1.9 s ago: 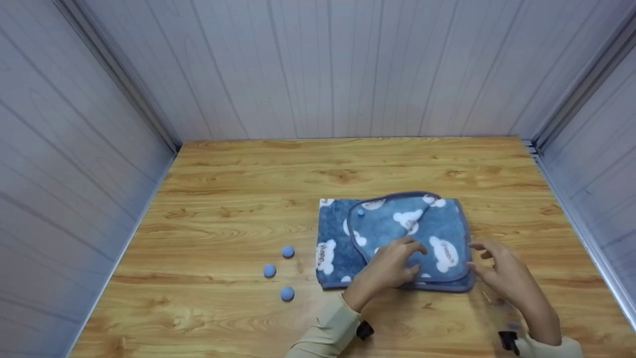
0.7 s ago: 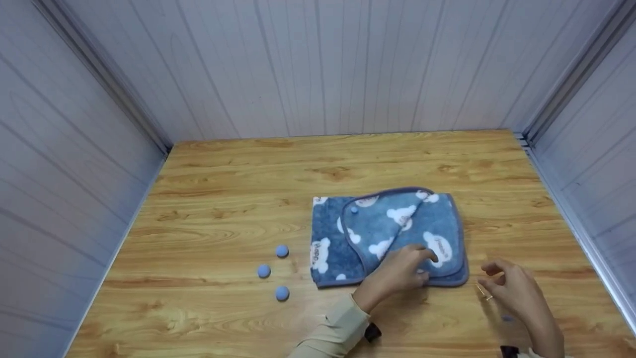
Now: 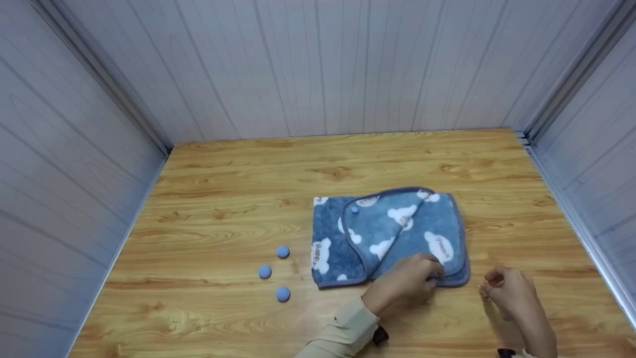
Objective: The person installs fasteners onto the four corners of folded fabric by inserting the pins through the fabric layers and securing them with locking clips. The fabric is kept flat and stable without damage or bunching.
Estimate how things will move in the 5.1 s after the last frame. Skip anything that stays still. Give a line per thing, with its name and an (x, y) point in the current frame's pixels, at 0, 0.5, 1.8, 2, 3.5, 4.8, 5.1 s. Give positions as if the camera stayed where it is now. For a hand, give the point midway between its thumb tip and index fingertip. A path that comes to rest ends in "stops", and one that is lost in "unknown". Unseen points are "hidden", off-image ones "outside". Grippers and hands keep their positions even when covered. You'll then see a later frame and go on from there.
blue-headed metal pin: (484, 292) hidden hidden hidden (487, 274) (458, 251) (452, 244)
left hand: (437, 279) (437, 282) (444, 271) (444, 266) (435, 248) (426, 229) (424, 227)
right hand: (482, 284) (478, 289) (476, 284) (476, 283) (473, 274) (459, 251) (454, 245)

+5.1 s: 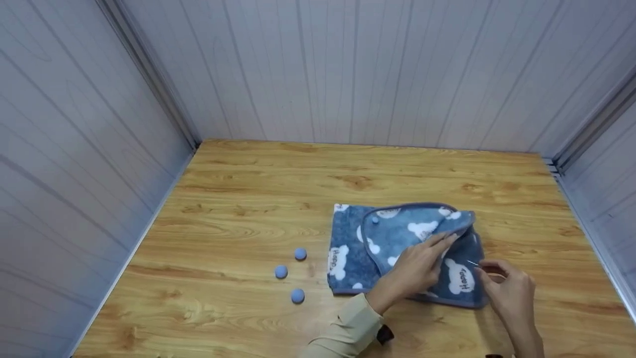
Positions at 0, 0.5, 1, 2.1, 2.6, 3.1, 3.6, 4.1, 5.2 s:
blue-headed metal pin: (474, 264) (460, 249) (451, 243) hidden hidden hidden hidden hidden hidden
left hand: (446, 243) (443, 240) (440, 237) (442, 241) (445, 248) (444, 256) (425, 259) (401, 260) (354, 268)
right hand: (476, 265) (461, 251) (452, 245) (446, 237) (445, 234) (449, 238) (451, 240) stops

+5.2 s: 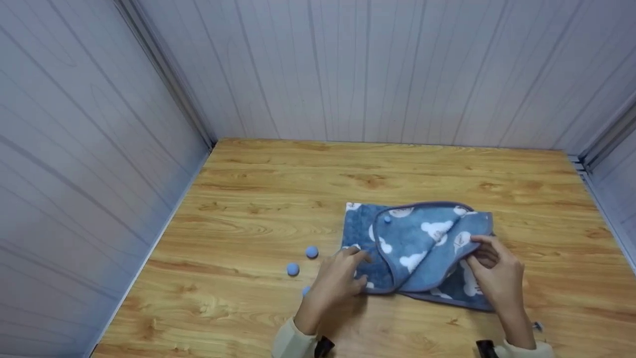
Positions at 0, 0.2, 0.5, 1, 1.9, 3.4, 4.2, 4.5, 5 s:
round blue locking cap: (306, 291) hidden hidden hidden hidden (331, 287) (358, 264) (371, 260) (388, 257)
left hand: (364, 267) (361, 267) (351, 270) (335, 275) (322, 288) (334, 285) (358, 265) (371, 261) (387, 258)

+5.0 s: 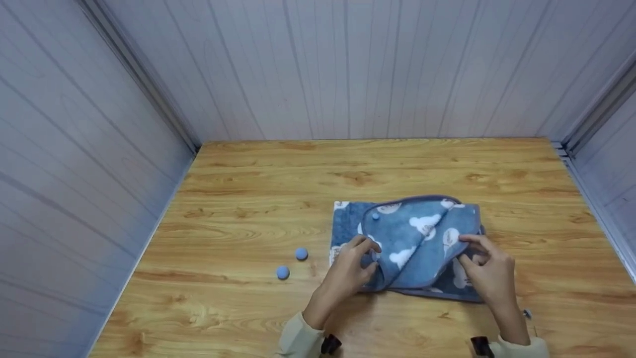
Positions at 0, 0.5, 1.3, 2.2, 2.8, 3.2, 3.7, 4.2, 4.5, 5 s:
round blue locking cap: (376, 256) (386, 255) (414, 248) (427, 244) (433, 244) (437, 244) (442, 247) hidden hidden hidden
left hand: (376, 256) (387, 256) (419, 249) (430, 244) (435, 244) (441, 246) (447, 248) (439, 256) (430, 250) (398, 236)
right hand: (456, 245) (455, 244) (456, 245) (455, 245) (453, 245) (453, 245) (452, 246) (448, 245) (452, 235) (430, 213)

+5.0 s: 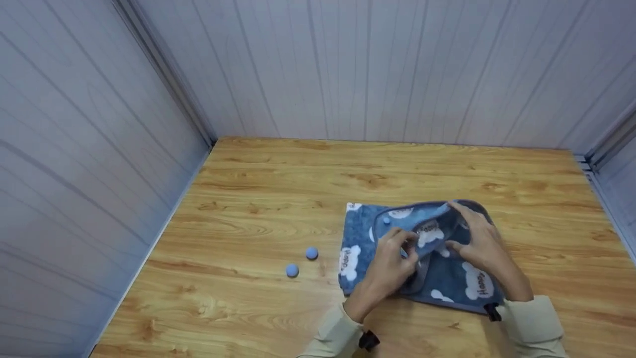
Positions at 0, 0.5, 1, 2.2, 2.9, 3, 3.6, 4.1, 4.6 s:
left hand: (412, 242) (380, 228) (380, 223) (451, 271) (468, 311) (470, 313) (478, 323) (481, 325) (483, 306)
right hand: (445, 221) (429, 216) (432, 220) (476, 236) (500, 261) (502, 264) (506, 285) (517, 310) (529, 326)

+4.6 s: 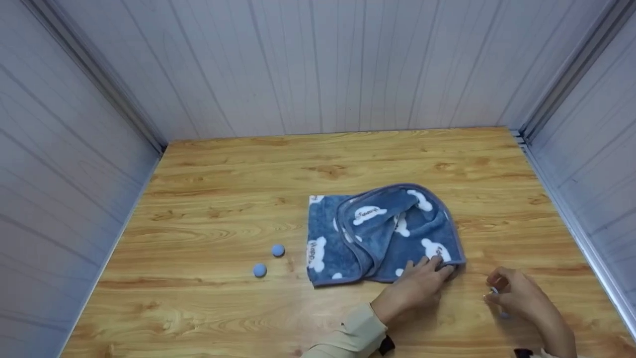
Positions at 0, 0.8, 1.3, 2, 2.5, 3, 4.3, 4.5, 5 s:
blue-headed metal pin: (491, 292) (478, 293) (469, 280) (460, 265) (451, 257) (441, 251) hidden hidden hidden
left hand: (443, 277) (429, 249) (425, 248) (425, 244) (429, 244) (432, 246) (434, 261) (434, 261) (407, 263)
right hand: (483, 289) (478, 296) (468, 284) (458, 266) (447, 254) (438, 245) stops

